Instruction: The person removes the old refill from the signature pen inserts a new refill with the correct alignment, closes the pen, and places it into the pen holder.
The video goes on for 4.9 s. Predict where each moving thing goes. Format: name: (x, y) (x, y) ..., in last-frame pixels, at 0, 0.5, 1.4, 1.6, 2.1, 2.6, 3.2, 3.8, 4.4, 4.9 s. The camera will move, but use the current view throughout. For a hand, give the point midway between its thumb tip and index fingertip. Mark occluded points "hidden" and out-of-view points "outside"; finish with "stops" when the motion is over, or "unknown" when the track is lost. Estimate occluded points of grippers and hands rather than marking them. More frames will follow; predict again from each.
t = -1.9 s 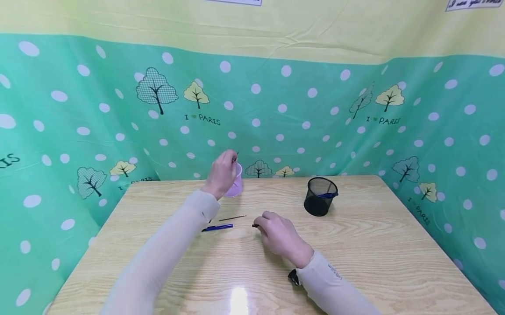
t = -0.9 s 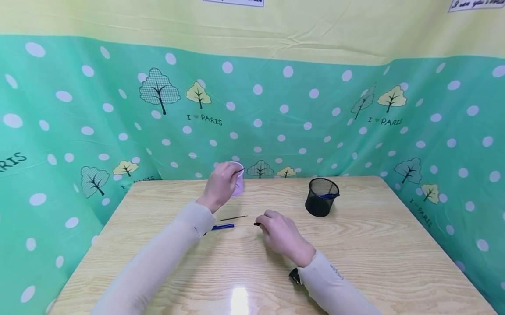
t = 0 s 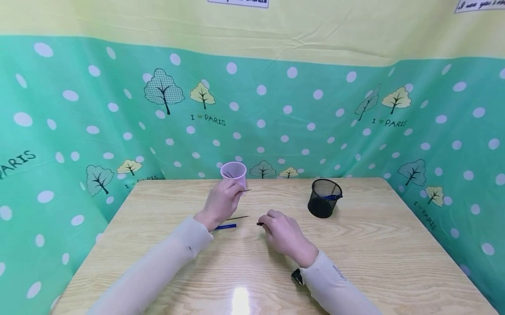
thin pen refill: (245, 191) (245, 199) (246, 211) (246, 214) (245, 219) (246, 224) (251, 226) stops
left hand: (240, 193) (239, 202) (239, 214) (239, 216) (240, 221) (241, 225) (244, 227) stops

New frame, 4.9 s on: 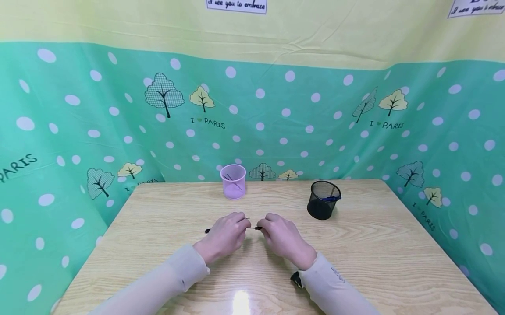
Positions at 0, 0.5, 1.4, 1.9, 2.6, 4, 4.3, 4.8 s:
left hand: (244, 229) (243, 227) (241, 229) (241, 230) (243, 229) (244, 231) (243, 233) (233, 232)

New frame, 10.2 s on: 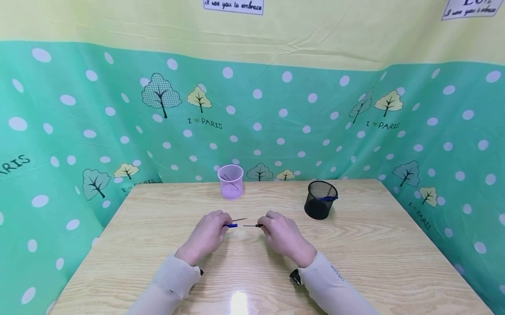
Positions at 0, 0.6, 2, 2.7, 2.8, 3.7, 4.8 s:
blue pen barrel: (232, 226) (232, 226) (235, 228) (240, 229) (240, 229) (244, 231) (247, 231)
left hand: (225, 229) (225, 229) (229, 232) (233, 232) (234, 233) (239, 233) (240, 235)

